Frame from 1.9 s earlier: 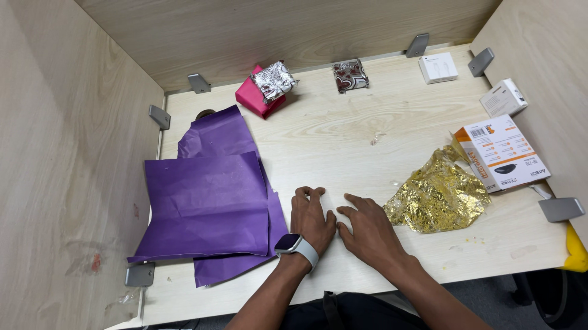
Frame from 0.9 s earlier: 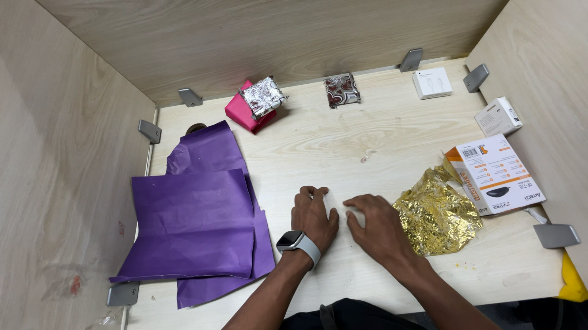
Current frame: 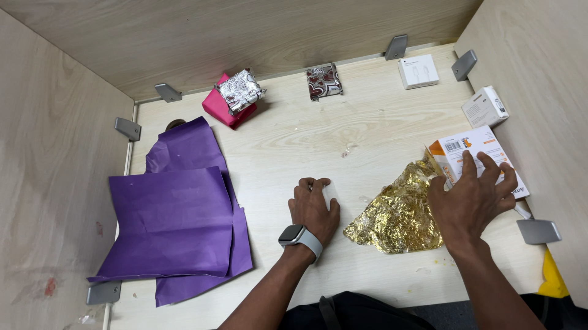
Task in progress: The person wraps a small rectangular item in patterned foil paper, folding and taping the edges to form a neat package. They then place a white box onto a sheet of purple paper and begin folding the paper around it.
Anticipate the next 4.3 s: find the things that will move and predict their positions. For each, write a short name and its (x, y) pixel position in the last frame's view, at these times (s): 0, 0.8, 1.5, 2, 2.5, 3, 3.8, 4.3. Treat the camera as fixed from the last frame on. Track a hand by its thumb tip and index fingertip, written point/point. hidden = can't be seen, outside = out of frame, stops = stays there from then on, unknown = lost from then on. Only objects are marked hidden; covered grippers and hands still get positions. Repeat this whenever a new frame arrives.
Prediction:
small white box with hang tab: (418, 72) (418, 72) (418, 72) (418, 72) (403, 87) (348, 139) (315, 206) (314, 210)
orange and white mouse box: (476, 160) (464, 154) (483, 163) stops
left hand: (334, 201)/(325, 182) (336, 200)/(327, 181) (333, 182)/(317, 162) (326, 177)/(309, 157) (327, 179)/(312, 158) (320, 198)/(305, 174) (289, 212)/(271, 193) (265, 202)/(232, 183)
right hand: (439, 183)/(467, 162) (435, 175)/(454, 154) (396, 126)/(405, 104) (395, 106)/(418, 73) (397, 110)/(411, 95) (348, 166)/(362, 141) (321, 227)/(334, 197) (321, 231)/(333, 201)

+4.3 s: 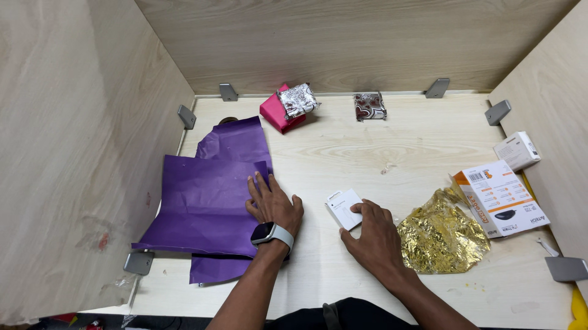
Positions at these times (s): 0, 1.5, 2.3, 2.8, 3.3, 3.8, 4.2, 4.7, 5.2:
small white box with hang tab: (345, 208) (332, 187) (323, 182) (321, 169) stops
rectangular purple paper sheet: (210, 204) (294, 204) (309, 205) stops
left hand: (294, 199)/(268, 176) (336, 255)/(350, 252) (323, 223)/(317, 203) (330, 222)/(318, 199) (331, 221)/(319, 198) (314, 207)/(304, 188) (296, 205)/(284, 182) (297, 208)/(280, 189) (299, 209)/(271, 187)
right hand: (343, 233)/(359, 208) (340, 213)/(342, 170) (327, 196)/(334, 180) (330, 181)/(332, 169) (329, 179)/(332, 165) (323, 182)/(329, 166) (317, 209)/(317, 192) (322, 210)/(321, 192) (321, 216)/(322, 194)

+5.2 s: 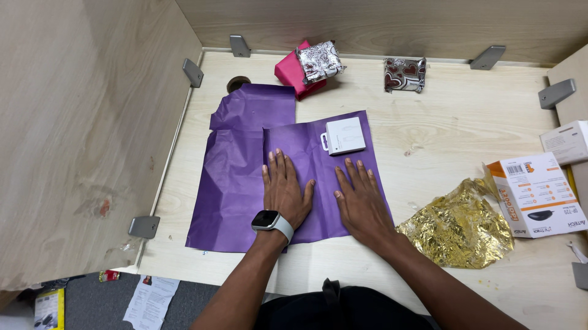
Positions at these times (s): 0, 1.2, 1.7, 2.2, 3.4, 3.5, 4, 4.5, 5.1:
small white box with hang tab: (345, 136) (345, 136) (339, 135) (339, 134) hidden hidden (347, 130) (351, 128) (355, 140)
rectangular purple paper sheet: (322, 179) (322, 179) (318, 179) (324, 177) (343, 170) (343, 170) (345, 176) (331, 177) (321, 171)
left hand: (311, 181)/(283, 155) (308, 179)/(283, 151) (283, 168)/(276, 154) (284, 137)/(284, 139) (337, 148)/(331, 135) (337, 149)/(330, 136) (307, 135)/(305, 129) (296, 166)/(283, 154) (290, 152)/(283, 129)
right hand: (336, 192)/(339, 167) (336, 193)/(342, 169) (332, 170)/(337, 137) (333, 170)/(337, 137) (374, 155)/(375, 114) (374, 154)/(373, 116) (360, 148)/(363, 123) (356, 181)/(355, 166) (356, 161)/(362, 120)

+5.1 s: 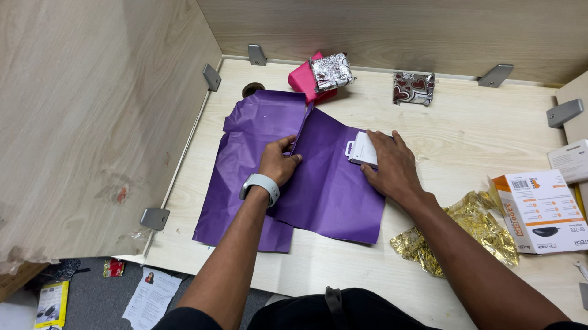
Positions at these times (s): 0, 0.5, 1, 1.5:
small white box with hang tab: (364, 149) (410, 147) (416, 147) (416, 147)
left hand: (300, 156)/(295, 135) (292, 155)/(291, 140) (284, 168)/(285, 155) (290, 160)/(281, 147)
right hand: (363, 169)/(371, 131) (402, 162)/(425, 133) (372, 170)/(387, 158) (372, 165)/(371, 155)

